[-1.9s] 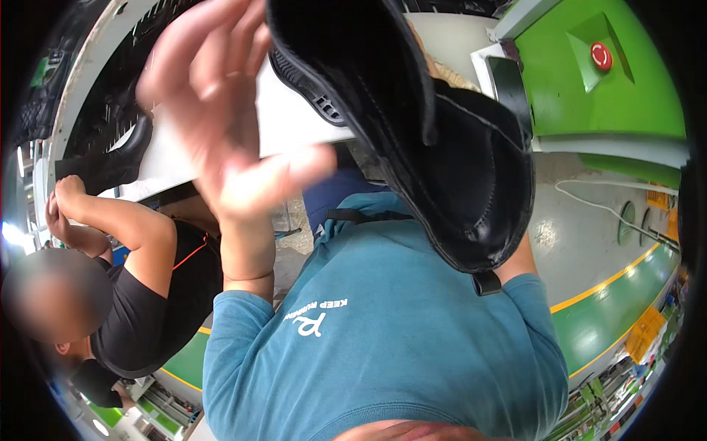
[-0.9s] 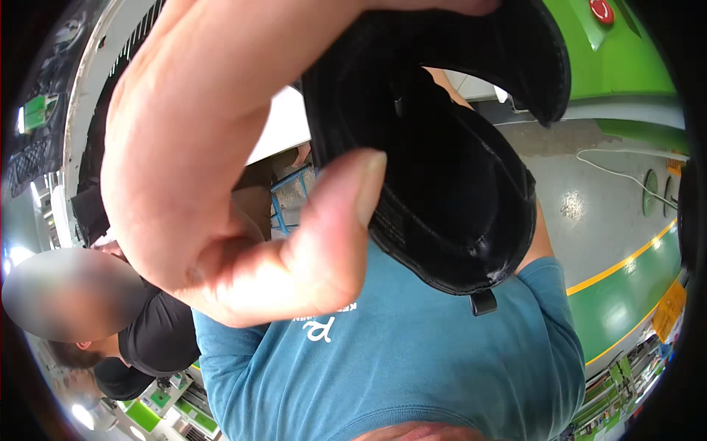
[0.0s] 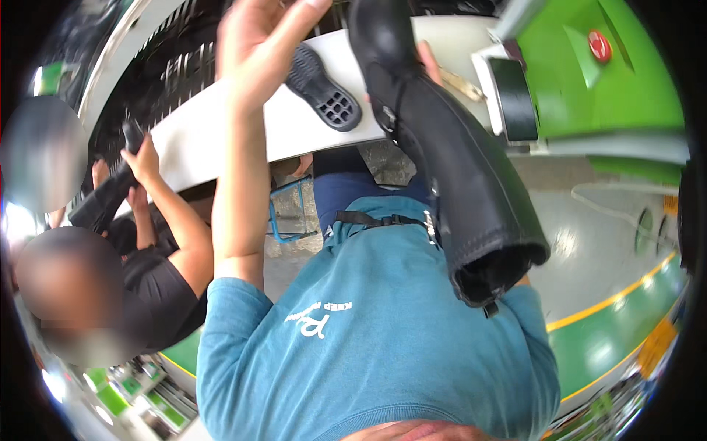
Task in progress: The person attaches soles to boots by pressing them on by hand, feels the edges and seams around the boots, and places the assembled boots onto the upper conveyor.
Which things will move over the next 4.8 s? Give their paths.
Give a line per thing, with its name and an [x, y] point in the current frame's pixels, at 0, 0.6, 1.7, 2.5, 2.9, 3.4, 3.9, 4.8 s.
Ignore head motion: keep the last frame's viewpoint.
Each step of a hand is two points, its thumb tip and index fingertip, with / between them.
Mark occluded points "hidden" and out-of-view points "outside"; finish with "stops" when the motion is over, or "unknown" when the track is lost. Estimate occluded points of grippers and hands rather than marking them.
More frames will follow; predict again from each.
black quilted tall boot: [447, 154] [468, 130] [372, 196] [377, 196] [380, 198] [372, 207] [369, 201] [388, 206]
black rubber sole: [323, 88] [323, 74] [302, 46] [309, 46] [310, 50] [300, 55] [288, 67] [337, 87]
left hand: [314, 3]/outside [286, 37]/[265, 26] [301, 85]/[273, 38] [307, 83]/[281, 44] [319, 91]/[273, 39] [311, 96]/[270, 45] [288, 105]/[264, 72] [283, 169]/[252, 108]
right hand: [427, 52]/[382, 58] [433, 42]/[373, 66] [389, 121]/[350, 108] [390, 117]/[351, 112] [394, 114]/[352, 110] [377, 127]/[342, 116] [386, 123]/[352, 121] [402, 132]/[385, 93]

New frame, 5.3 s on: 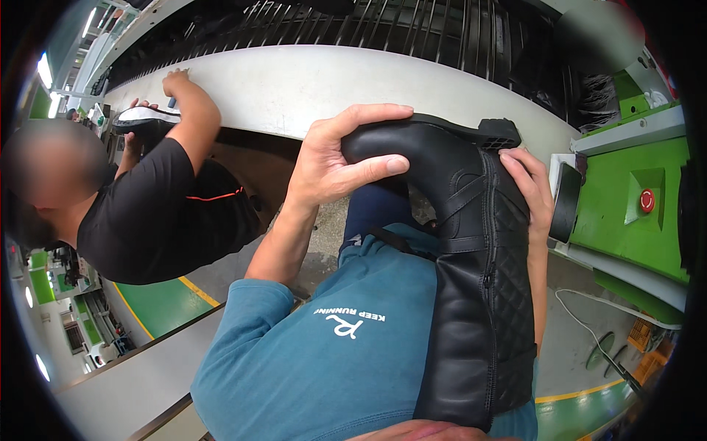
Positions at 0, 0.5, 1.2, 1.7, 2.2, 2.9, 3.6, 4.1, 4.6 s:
black quilted tall boot: [477, 254] [475, 253] [459, 95] [435, 119] [430, 125] [428, 125] [443, 123] [441, 116] [459, 119]
black rubber sole: [458, 129] [451, 138] [432, 203] [439, 187] [415, 193] [429, 187] [426, 185] [444, 181] [454, 188]
left hand: [400, 170]/[401, 107] [404, 200]/[406, 128] [382, 210]/[389, 153] [405, 208]/[401, 170] [412, 208]/[405, 165] [409, 202]/[406, 168] [437, 195]/[424, 168] [433, 199]/[417, 173] [419, 201]/[407, 170]
right hand: [499, 188]/[502, 154] [503, 193]/[496, 160] [493, 138]/[491, 138] [468, 159]/[473, 121] [428, 196]/[416, 179] [437, 194]/[441, 165] [451, 184]/[454, 172] [449, 183]/[466, 149] [485, 129]/[494, 115]

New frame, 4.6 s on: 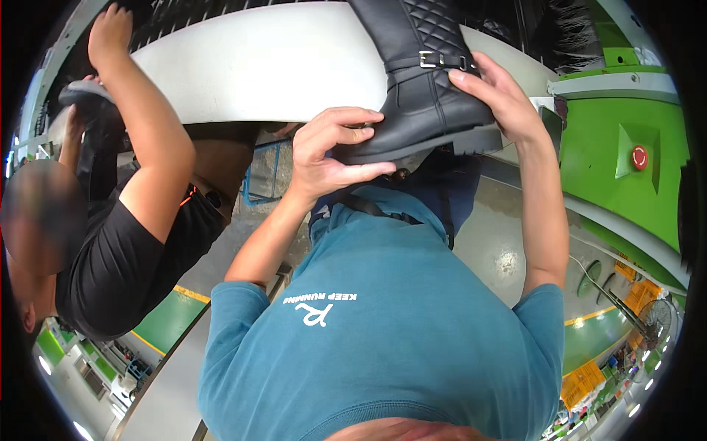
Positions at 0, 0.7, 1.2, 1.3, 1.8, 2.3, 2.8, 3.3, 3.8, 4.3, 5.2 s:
black quilted tall boot: [422, 66] outside [447, 92] [453, 96] [443, 70] [420, 71] [425, 73] [428, 78] [344, 103] [334, 82] [372, 99]
black rubber sole: [425, 146] [518, 150] [537, 126] [543, 132] [523, 109] [507, 87] [502, 81] [506, 85] [410, 132] [381, 140] [391, 137]
left hand: [388, 167]/[368, 135] [478, 108]/[562, 44] [491, 137]/[503, 86] [488, 140]/[502, 90] [441, 123]/[457, 34] [434, 122]/[428, 26] [436, 121]/[428, 32] [435, 134]/[425, 44] [344, 140]/[353, 60] [364, 165]/[339, 106] [392, 154]/[354, 122]
right hand: [455, 76]/[460, 57] [501, 101]/[515, 29] [556, 111]/[511, 60] [565, 123]/[522, 72] [561, 110]/[525, 62] [547, 73]/[504, 42] [541, 67]/[492, 39] [528, 76]/[500, 42] [344, 135]/[398, 66] [374, 163]/[378, 108] [422, 133]/[432, 113]

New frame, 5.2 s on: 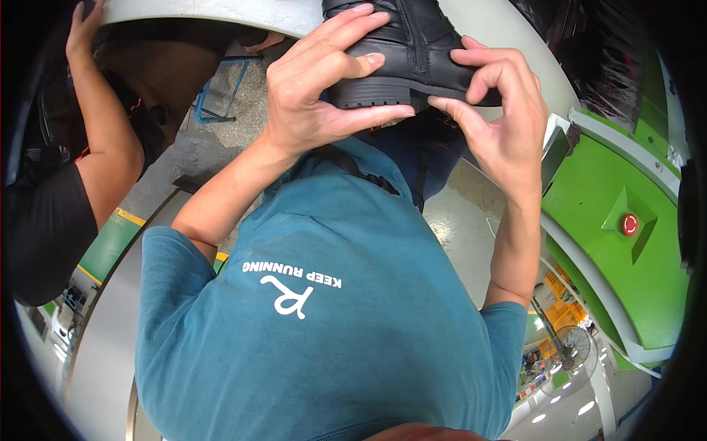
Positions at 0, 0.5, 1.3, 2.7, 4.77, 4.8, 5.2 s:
black quilted tall boot: [409, 39] [458, 55] outside [446, 100] [436, 7] stops
black rubber sole: [414, 90] [447, 90] [469, 97] [452, 135] [373, 50] [368, 47] [377, 43]
knife with taped handle: hidden hidden hidden [471, 121] [526, 81] [527, 81] [531, 90]
left hand: [406, 111]/[378, 56] [445, 99]/[464, 27] [465, 112]/[461, 55] [421, 132]/[445, 74] [311, 35]/outside [303, 37]/outside [378, 53]/[398, 2]
right hand: [447, 100]/[474, 86] [468, 105]/[504, 72] [490, 114]/[507, 91] [487, 129]/[501, 115] [518, 78]/[538, 75] [515, 80]/[535, 76] [404, 65]/[424, 38]

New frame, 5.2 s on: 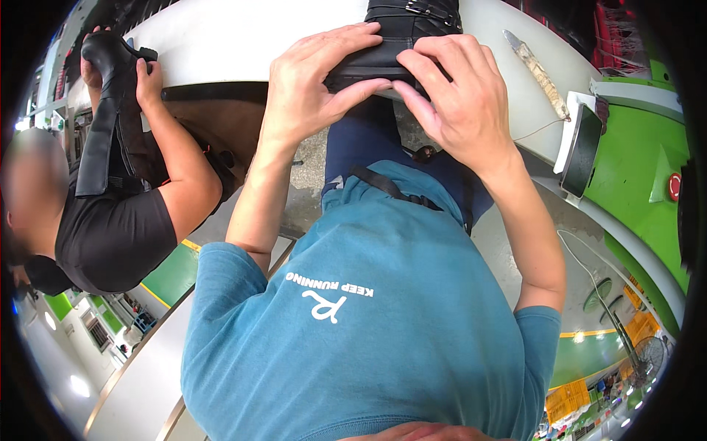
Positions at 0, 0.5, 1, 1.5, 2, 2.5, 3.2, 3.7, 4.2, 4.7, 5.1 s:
black quilted tall boot: [407, 24] [409, 25] [421, 14] outside [65, 57] hidden hidden hidden hidden hidden hidden
black rubber sole: [376, 75] [399, 79] [408, 100] [263, 35] outside hidden hidden hidden hidden hidden hidden
left hand: [382, 83]/[378, 36] [383, 79]/[380, 45] [383, 105]/[376, 75] [362, 264]/[244, 79] [137, 58]/[101, 46] unknown
right hand: [405, 87]/[407, 59] [407, 85]/[414, 8] [434, 32]/[429, 19] [336, 114]/[366, 18] [420, 66]/[439, 26] [420, 66]/[427, 45] [420, 71]/[422, 56] outside outside outside unknown

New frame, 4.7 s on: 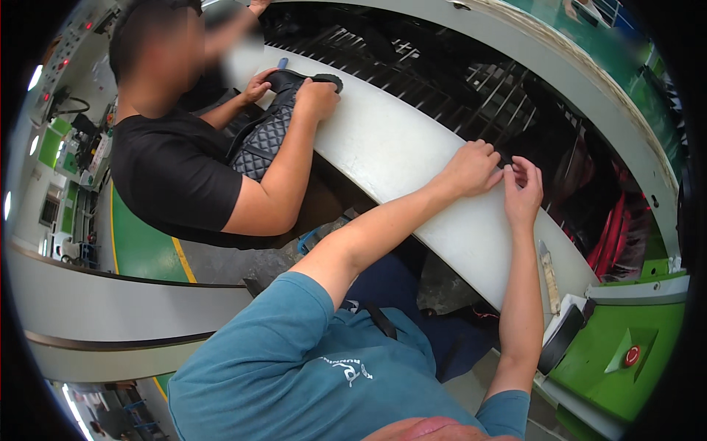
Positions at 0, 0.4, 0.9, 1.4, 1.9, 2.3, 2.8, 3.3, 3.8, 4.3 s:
black quilted tall boot: [540, 148] [540, 148] [540, 148] [540, 148] [540, 148] [540, 148] [540, 148] [540, 148] [540, 148] [550, 138]
left hand: [499, 175]/[492, 165] [498, 174]/[491, 165] [498, 175]/[490, 167] [497, 174]/[492, 166] [498, 175]/[492, 167] [496, 174]/[493, 165] [494, 175]/[490, 165] [488, 141]/[477, 127] [494, 147]/[471, 135] [532, 102]/[523, 114]

